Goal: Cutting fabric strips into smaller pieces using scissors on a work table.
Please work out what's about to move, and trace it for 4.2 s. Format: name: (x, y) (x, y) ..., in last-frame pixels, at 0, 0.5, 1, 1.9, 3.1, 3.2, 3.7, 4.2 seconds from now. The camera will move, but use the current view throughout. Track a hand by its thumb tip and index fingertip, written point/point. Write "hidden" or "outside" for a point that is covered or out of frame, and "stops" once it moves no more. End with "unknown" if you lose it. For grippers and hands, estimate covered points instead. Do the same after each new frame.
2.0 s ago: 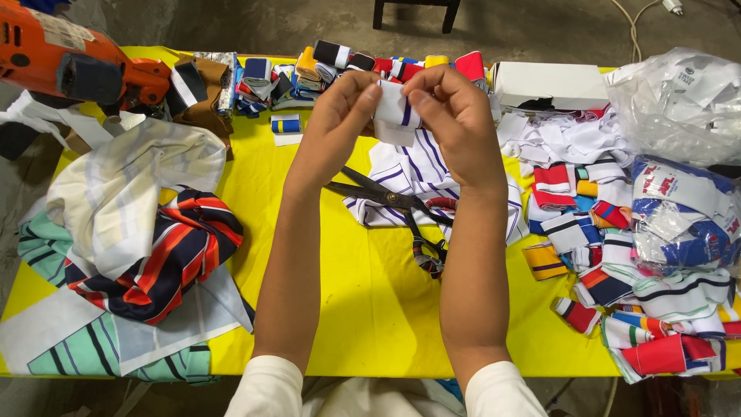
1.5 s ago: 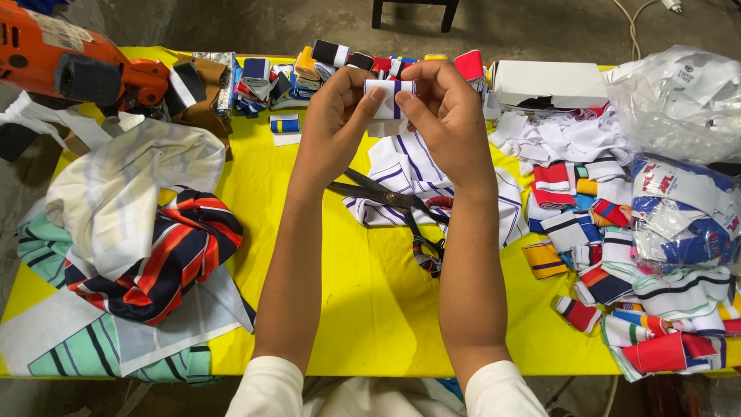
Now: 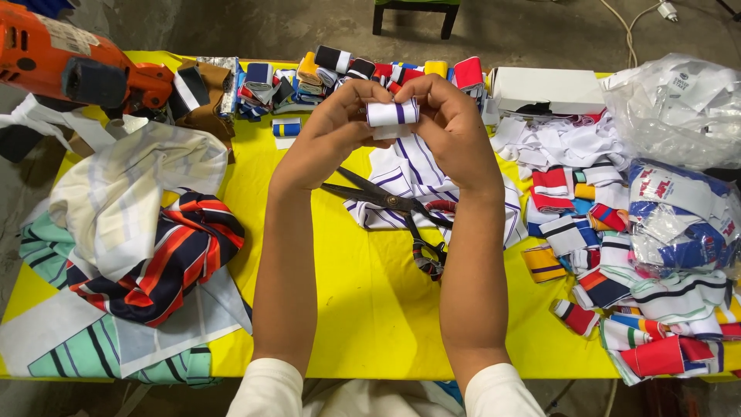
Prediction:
small white fabric roll with purple stripes: (393, 115) (385, 114) (390, 93) (394, 96) (396, 88) (391, 87) (324, 76) (282, 127)
left hand: (369, 131)/(387, 101) (379, 106)/(385, 101) (388, 96)/(384, 93) (394, 93)/(395, 96) (398, 101)/(391, 95) (395, 99)/(386, 92) (323, 78)/(324, 80) (279, 122)/(275, 124)
right hand: (410, 120)/(397, 98) (394, 108)/(391, 100) (393, 98)/(398, 90) (407, 90)/(401, 92) (405, 91)/(408, 87) (398, 99)/(403, 84) (398, 135)/(402, 129) (427, 190)/(427, 187)

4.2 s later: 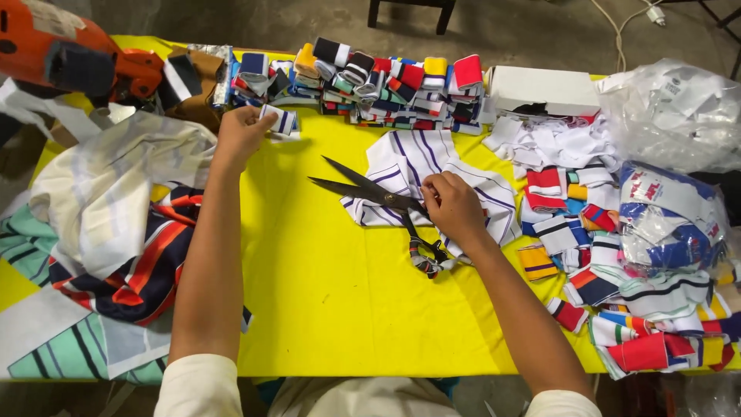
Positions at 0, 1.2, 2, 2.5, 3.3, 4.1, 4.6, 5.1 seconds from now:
small white fabric roll with purple stripes: (278, 120) (283, 111) (254, 111) (239, 114) (255, 117) (253, 108) (260, 109) (258, 112)
left hand: (275, 115)/(270, 117) (306, 111)/(263, 111) (269, 119)/(241, 115) (250, 119)/(229, 115) (266, 126)/(234, 120) (271, 118)/(242, 117) (268, 124)/(253, 110) (294, 132)/(255, 104)
right hand: (425, 189)/(424, 185) (424, 189)/(424, 184) (424, 189)/(424, 184) (424, 189)/(424, 184) (425, 188)/(425, 184) (424, 188)/(425, 184) (424, 189)/(425, 184) (402, 210)/(419, 188)

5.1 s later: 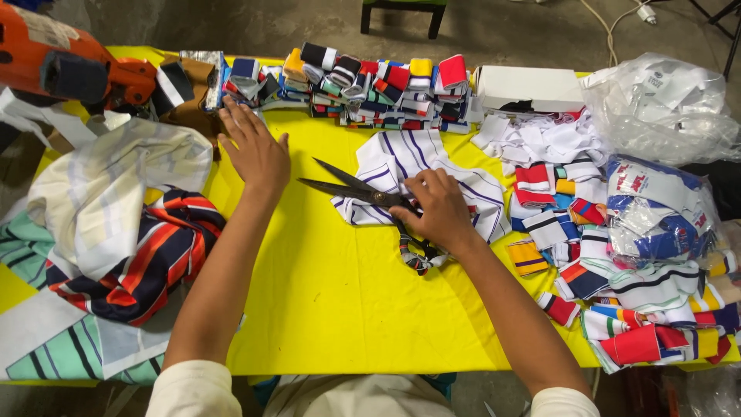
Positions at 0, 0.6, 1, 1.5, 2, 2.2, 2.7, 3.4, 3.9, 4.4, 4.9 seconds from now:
large black scissors with wrapped handles: (383, 199) (409, 179) (468, 152) (455, 163) (464, 189) stops
large white cloth with purple stripes: (408, 171) (401, 182) (420, 191) (359, 191) (359, 183) (329, 173) (323, 178) (333, 194) (338, 185) (332, 181) (323, 201)
left hand: (285, 135)/(245, 109) (413, 236)/(405, 233) (367, 177)/(367, 167) (302, 172)/(303, 149) (315, 168)/(310, 139) (386, 253)/(381, 189) (361, 217)/(360, 212) (248, 142)/(265, 142) (274, 159)/(270, 124) (368, 242)/(361, 193) (352, 287)/(370, 279)
right hand: (390, 208)/(407, 186) (407, 196)/(418, 190) (464, 165)/(469, 160) (450, 186)/(466, 171) (411, 190)/(402, 193) (380, 223)/(390, 217) (363, 238)/(374, 204) (402, 201)/(407, 201) (415, 185)/(419, 187) (392, 219)/(385, 179) (402, 228)/(355, 196)

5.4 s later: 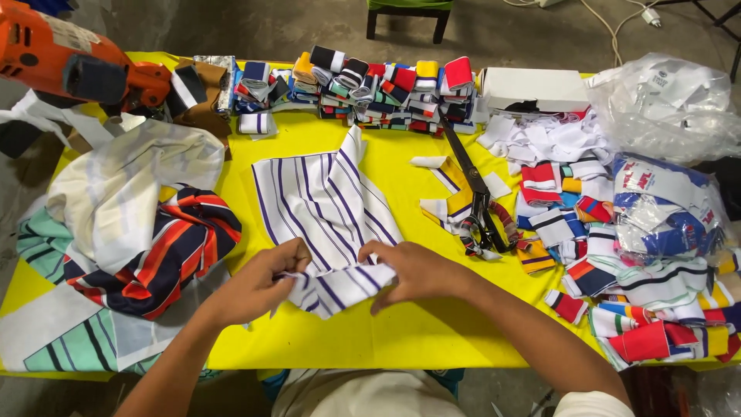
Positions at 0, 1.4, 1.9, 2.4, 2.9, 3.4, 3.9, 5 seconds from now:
large white cloth with purple stripes: (328, 226) (355, 150) (356, 145) (362, 150) stops
left hand: (297, 287)/(316, 273) (337, 176)/(324, 182) (337, 157)/(329, 162) (350, 147)/(343, 136) (341, 157)/(347, 155) (333, 156)/(333, 156) (342, 156)/(338, 150) (334, 169)/(327, 159)
right hand: (373, 312)/(360, 265) (423, 180)/(412, 152) (422, 180)/(419, 180) (434, 171)/(429, 164) (425, 177)/(424, 168) (427, 172)/(421, 166) (433, 176)/(434, 161) (491, 210)/(486, 210)

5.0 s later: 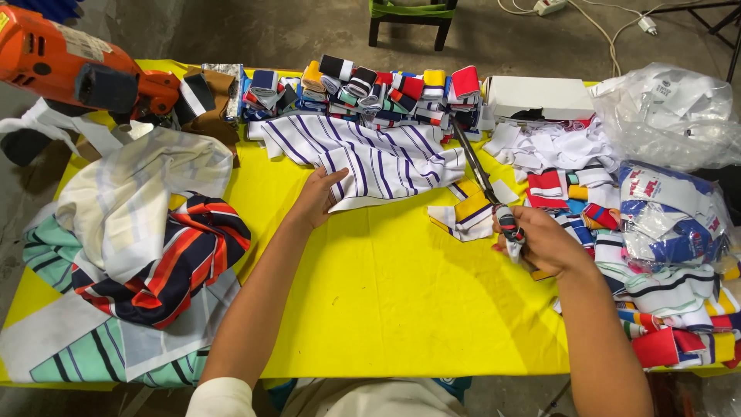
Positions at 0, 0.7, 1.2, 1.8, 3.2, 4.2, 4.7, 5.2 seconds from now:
large black scissors with wrapped handles: (489, 192) (413, 240) (370, 211) (385, 205) stops
large white cloth with purple stripes: (368, 158) (361, 132) (354, 112) (344, 125) (352, 136) (347, 135) (351, 137) (353, 140)
left hand: (343, 177)/(334, 166) (334, 89)/(330, 91) (285, 49)/(284, 51) (309, 65)/(304, 70) (323, 111)/(334, 120) (310, 113)/(306, 111) (335, 102)/(325, 103) (330, 107)/(338, 116)
right hand: (502, 218)/(496, 218) (453, 285)/(415, 284) (394, 260)/(385, 255) (400, 224)/(392, 239) (389, 267)/(386, 248) (392, 273)/(387, 253) (393, 262)/(388, 247) (395, 261)/(390, 252)

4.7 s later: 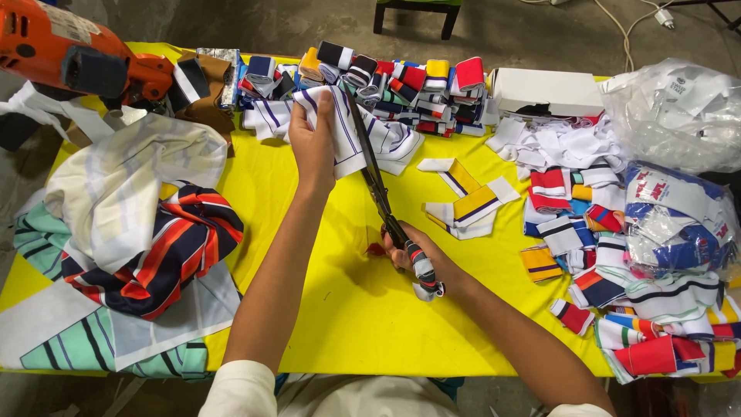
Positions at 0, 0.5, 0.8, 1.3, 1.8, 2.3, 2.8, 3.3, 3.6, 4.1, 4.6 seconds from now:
large black scissors with wrapped handles: (381, 199) (380, 202) (378, 201) (377, 205) (383, 200) (373, 186) (376, 188) (379, 192) (381, 196) (374, 200) (381, 197)
large white cloth with purple stripes: (344, 130) (346, 133) (344, 132) (342, 119) (341, 116) (334, 111) (335, 111) (341, 118) (342, 116) (335, 112) (341, 116)
left hand: (326, 92)/(318, 93) (322, 97)/(330, 107) (316, 100)/(333, 107) (334, 100)/(310, 94) (357, 119)/(325, 95) (319, 107)/(296, 80) (312, 103)/(303, 78) (329, 106)/(308, 93) (329, 101)/(308, 89) (313, 98)/(298, 80) (329, 106)/(310, 85)
right hand: (384, 259)/(380, 244) (386, 259)/(382, 249) (384, 257)/(380, 251) (373, 268)/(379, 265) (383, 260)/(386, 251) (381, 245)/(379, 232) (378, 244)/(380, 236) (392, 241)/(378, 236) (407, 219)/(386, 226) (383, 264)/(385, 248) (388, 249)/(386, 244)

